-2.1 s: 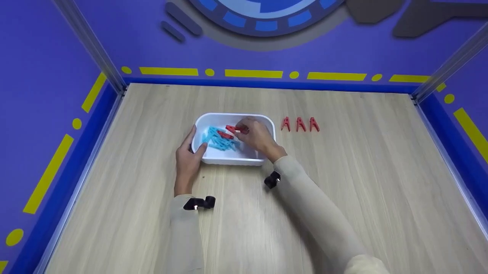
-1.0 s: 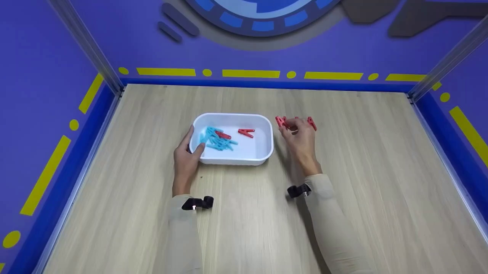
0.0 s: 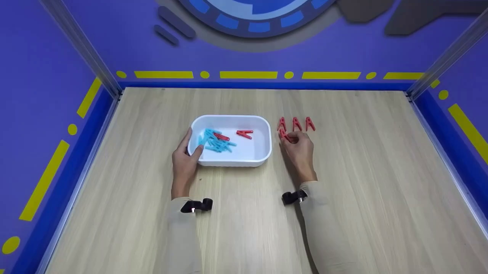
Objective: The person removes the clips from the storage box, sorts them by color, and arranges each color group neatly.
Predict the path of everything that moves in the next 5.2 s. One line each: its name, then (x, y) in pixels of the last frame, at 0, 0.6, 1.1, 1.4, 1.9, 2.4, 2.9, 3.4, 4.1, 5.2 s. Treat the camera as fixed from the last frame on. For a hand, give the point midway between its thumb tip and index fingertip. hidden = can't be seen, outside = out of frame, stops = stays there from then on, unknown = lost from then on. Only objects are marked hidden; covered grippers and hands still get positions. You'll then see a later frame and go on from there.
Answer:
right hand: (288, 141) (287, 142) (287, 143) (287, 143) (289, 137) (261, 131) (234, 133) (229, 138) (229, 141) (231, 137)

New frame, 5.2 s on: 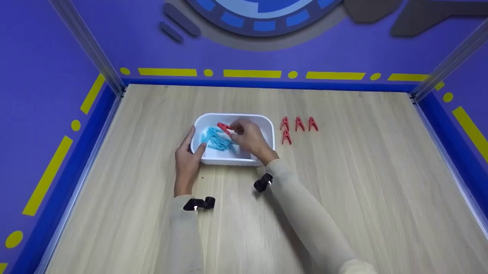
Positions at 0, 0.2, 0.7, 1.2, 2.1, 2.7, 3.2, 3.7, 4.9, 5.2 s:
red clip: (225, 128) (228, 125) (245, 125) (273, 128) (296, 132) (300, 136) (302, 137) (302, 138) hidden hidden
right hand: (234, 135) (237, 132) (254, 133) (279, 136) (301, 141) (305, 144) (307, 145) (306, 145) (290, 138) (278, 133)

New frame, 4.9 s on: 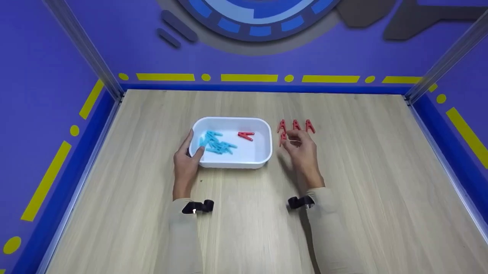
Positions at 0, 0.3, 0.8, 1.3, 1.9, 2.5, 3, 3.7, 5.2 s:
red clip: (246, 135) (246, 135) (246, 135) (246, 135) (246, 136) (243, 130) (256, 130) (275, 132) (305, 134)
right hand: (287, 140) (275, 136) (259, 135) (252, 137) (253, 140) (250, 136) (263, 137) (281, 139) (311, 141)

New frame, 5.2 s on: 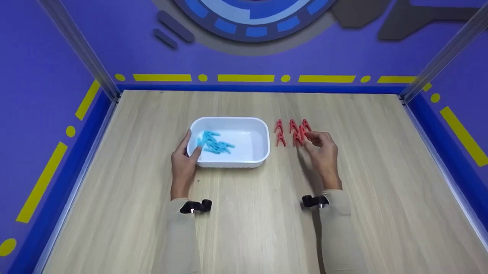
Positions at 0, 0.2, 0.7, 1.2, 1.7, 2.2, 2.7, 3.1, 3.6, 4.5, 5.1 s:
red clip: (302, 133) (307, 133) (311, 135) stops
right hand: (308, 141) (311, 142) (315, 143) (316, 146) (314, 146) (313, 145) (312, 144) (312, 143) (314, 140) (264, 137) (241, 145)

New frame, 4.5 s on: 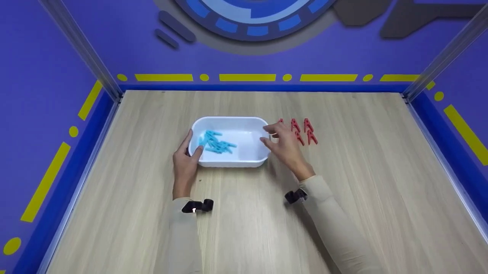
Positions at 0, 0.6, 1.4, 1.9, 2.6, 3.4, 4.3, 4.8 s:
light blue clip: (229, 145) (229, 145) (229, 145) (228, 144) (228, 140) (263, 136) (289, 147) (288, 154)
right hand: (265, 137) (243, 144) (231, 147) (229, 149) (231, 145) (267, 142) (291, 153) (291, 159)

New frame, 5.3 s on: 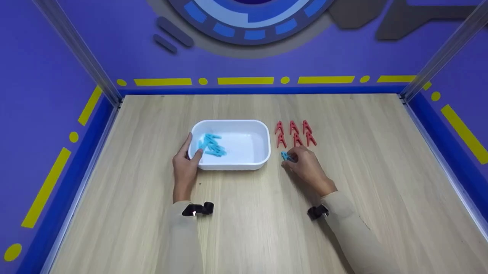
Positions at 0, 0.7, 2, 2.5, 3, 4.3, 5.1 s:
light blue clip: (220, 149) (220, 149) (220, 149) (220, 149) (220, 149) (223, 146) (259, 137)
right hand: (288, 163) (286, 160) (242, 147) (230, 148) (226, 149) (226, 151) (263, 143)

